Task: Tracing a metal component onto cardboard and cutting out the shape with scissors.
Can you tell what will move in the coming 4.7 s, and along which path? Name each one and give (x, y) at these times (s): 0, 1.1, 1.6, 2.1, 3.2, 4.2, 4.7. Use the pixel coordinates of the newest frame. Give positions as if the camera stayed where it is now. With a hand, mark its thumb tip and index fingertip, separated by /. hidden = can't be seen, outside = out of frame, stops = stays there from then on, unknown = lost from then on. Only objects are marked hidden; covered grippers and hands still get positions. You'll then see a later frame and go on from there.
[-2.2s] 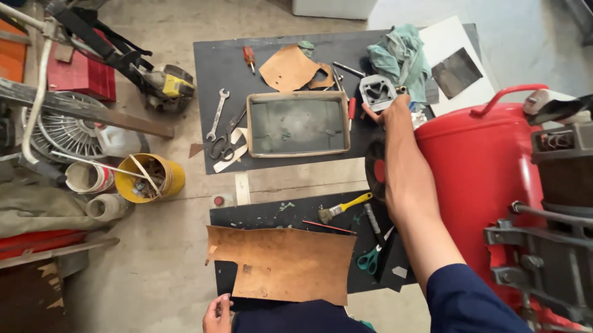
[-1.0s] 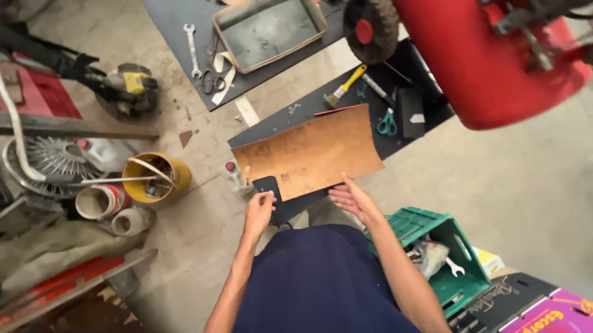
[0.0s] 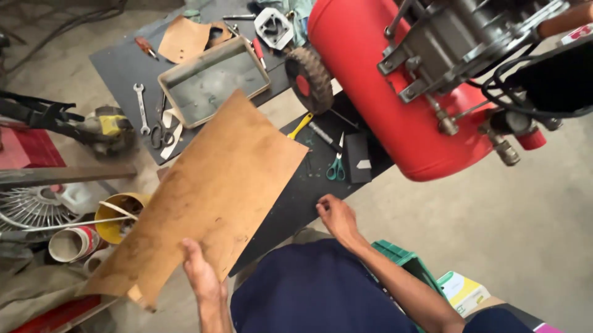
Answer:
large brown cardboard sheet: (211, 196) (201, 173) (199, 138) (180, 142) (177, 152) (160, 169) (173, 184)
teal-handled scissors: (337, 162) (301, 249) (303, 274) (301, 210) (289, 286) (269, 256) (238, 267)
left hand: (184, 240)/(201, 229) (127, 238)/(131, 226) (127, 219)/(130, 212) (102, 226)/(106, 222) (99, 233)/(106, 213) (80, 262)/(107, 259) (120, 242)/(133, 272)
right hand: (319, 207)/(320, 204) (299, 273)/(307, 248) (329, 274)/(304, 272) (311, 238)/(307, 226) (294, 293)/(287, 287) (258, 298)/(256, 254) (227, 312)/(229, 267)

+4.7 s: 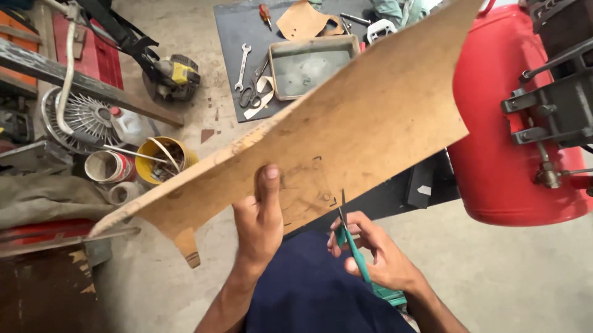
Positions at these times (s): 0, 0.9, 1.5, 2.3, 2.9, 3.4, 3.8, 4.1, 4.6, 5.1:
large brown cardboard sheet: (324, 139) (334, 133) (334, 126) (328, 132) (331, 140) (335, 148) (340, 159) (344, 165) (340, 165) (320, 160)
teal-handled scissors: (347, 233) (346, 231) (344, 236) (345, 237) (344, 233) (347, 235) (348, 233) (352, 231) (351, 233) (341, 250)
left hand: (269, 171)/(266, 201) (278, 170)/(270, 203) (277, 169)/(264, 205) (277, 174)/(275, 206) (302, 184)/(290, 189) (313, 190)/(295, 190) (315, 196)/(303, 188) (319, 198)/(310, 190) (316, 199)/(307, 193) (296, 187)/(285, 175)
right hand: (347, 266)/(333, 231) (348, 267)/(332, 232) (334, 266)/(334, 239) (336, 265)/(338, 242) (333, 260)/(337, 230) (333, 257)/(340, 248) (335, 259)/(339, 248) (338, 259)/(332, 245) (332, 257)/(332, 240) (333, 277)/(317, 237)

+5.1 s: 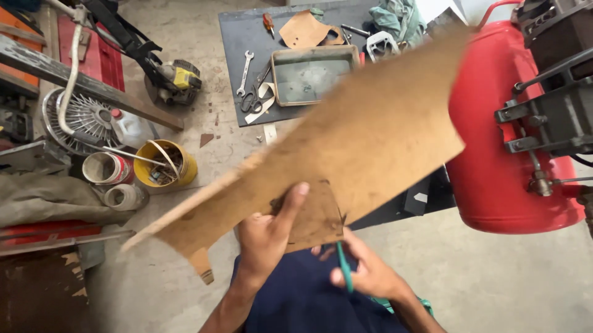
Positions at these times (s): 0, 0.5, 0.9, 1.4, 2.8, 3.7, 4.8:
large brown cardboard sheet: (324, 162) (319, 115) (292, 133) (290, 93) (324, 114) (336, 114) (338, 114)
teal-handled scissors: (342, 252) (417, 186) (398, 138) (375, 221) (359, 234) (355, 235) (348, 237)
left hand: (301, 187)/(290, 175) (305, 202)/(304, 209) (231, 170)/(246, 166) (269, 162)/(268, 151) (291, 173)/(292, 159) (293, 180)/(294, 171) (290, 192)/(289, 178)
right hand: (334, 278)/(318, 239) (358, 185)/(382, 168) (364, 153)/(378, 126) (363, 235)/(358, 214) (347, 267)/(366, 244) (337, 263)/(365, 251) (336, 269)/(350, 245)

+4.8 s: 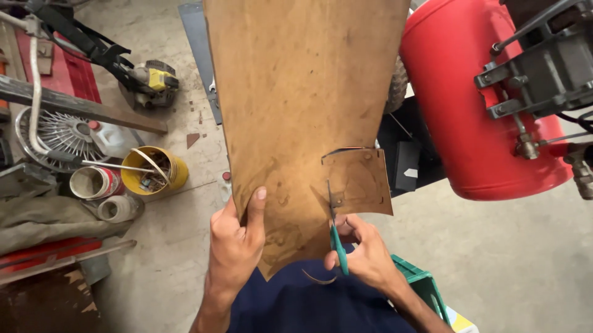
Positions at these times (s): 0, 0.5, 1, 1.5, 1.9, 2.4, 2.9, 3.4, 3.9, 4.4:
large brown cardboard sheet: (301, 106) (272, 103) (267, 100) (273, 104) (281, 108) (285, 113) (311, 122) (279, 140) (257, 151) (264, 172)
teal-handled scissors: (334, 228) (326, 226) (329, 227) (330, 228) (330, 223) (327, 213) (326, 209) (352, 211) (333, 177) (335, 176)
left hand: (261, 196)/(260, 180) (255, 194)/(257, 192) (256, 198)/(256, 203) (258, 203)/(258, 202) (261, 204)/(262, 212) (260, 204)/(262, 212) (264, 200)/(265, 207) (254, 171)/(258, 168) (243, 180)/(248, 178) (254, 184)/(251, 180)
right hand: (325, 261)/(337, 236) (312, 258)/(329, 232) (317, 254)/(330, 253) (319, 254)/(323, 258) (316, 250)/(324, 255) (316, 249)/(344, 241) (314, 241)/(339, 239) (337, 229)/(365, 213) (341, 202)/(348, 183) (332, 190)/(345, 188)

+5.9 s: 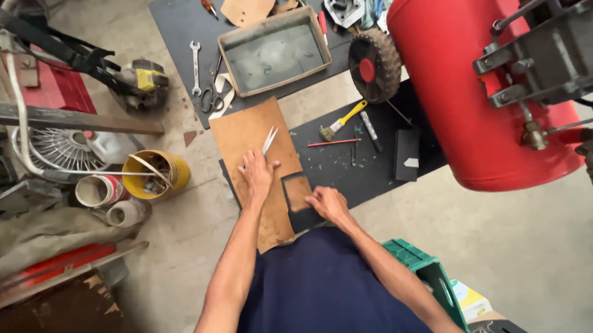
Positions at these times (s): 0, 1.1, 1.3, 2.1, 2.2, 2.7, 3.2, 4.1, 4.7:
large brown cardboard sheet: (257, 166) (257, 165) (263, 163) (227, 56) (267, 65) (389, 254) (413, 316) hidden hidden
teal-handled scissors: (266, 146) (358, 173) (361, 168) (356, 171) stops
small cardboard square: (297, 192) (323, 194) (323, 194) (323, 194) (323, 194) (323, 194) (323, 194) (302, 168) (313, 166)
left hand: (279, 162)/(262, 157) (253, 182)/(228, 179) (247, 186)/(235, 185) (219, 115)/(204, 110) (249, 118)/(234, 108) (267, 189)/(271, 184) (270, 192)/(274, 188) (280, 197)/(280, 190) (270, 200)/(270, 193)
right hand: (306, 199)/(315, 202) (350, 184)/(357, 183) (356, 185)/(373, 171) (354, 176)/(367, 156) (356, 152)/(354, 142) (393, 272)/(393, 270) (409, 304)/(408, 309) (330, 176)/(323, 174) (334, 188)/(339, 184)

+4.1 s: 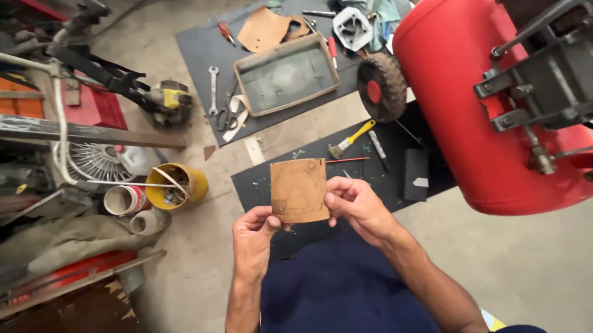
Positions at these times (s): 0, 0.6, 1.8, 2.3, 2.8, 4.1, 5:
silver metal component: (352, 28) (352, 28) (352, 28) (352, 28) (353, 31) (272, 196) (290, 219)
small cardboard square: (299, 191) (307, 190) (280, 223) (313, 204) (397, 118) (325, 198) (315, 222)
left hand: (277, 218)/(280, 210) (265, 221)/(266, 214) (242, 206)/(246, 203) (300, 190)/(306, 180) (352, 52)/(341, 9) (289, 222)/(252, 175) (267, 225)/(263, 218)
right hand: (325, 199)/(319, 197) (326, 212)/(332, 208) (314, 232)/(289, 213) (320, 215)/(305, 199) (419, 113)/(376, 108) (343, 194)/(319, 191) (332, 221)/(308, 215)

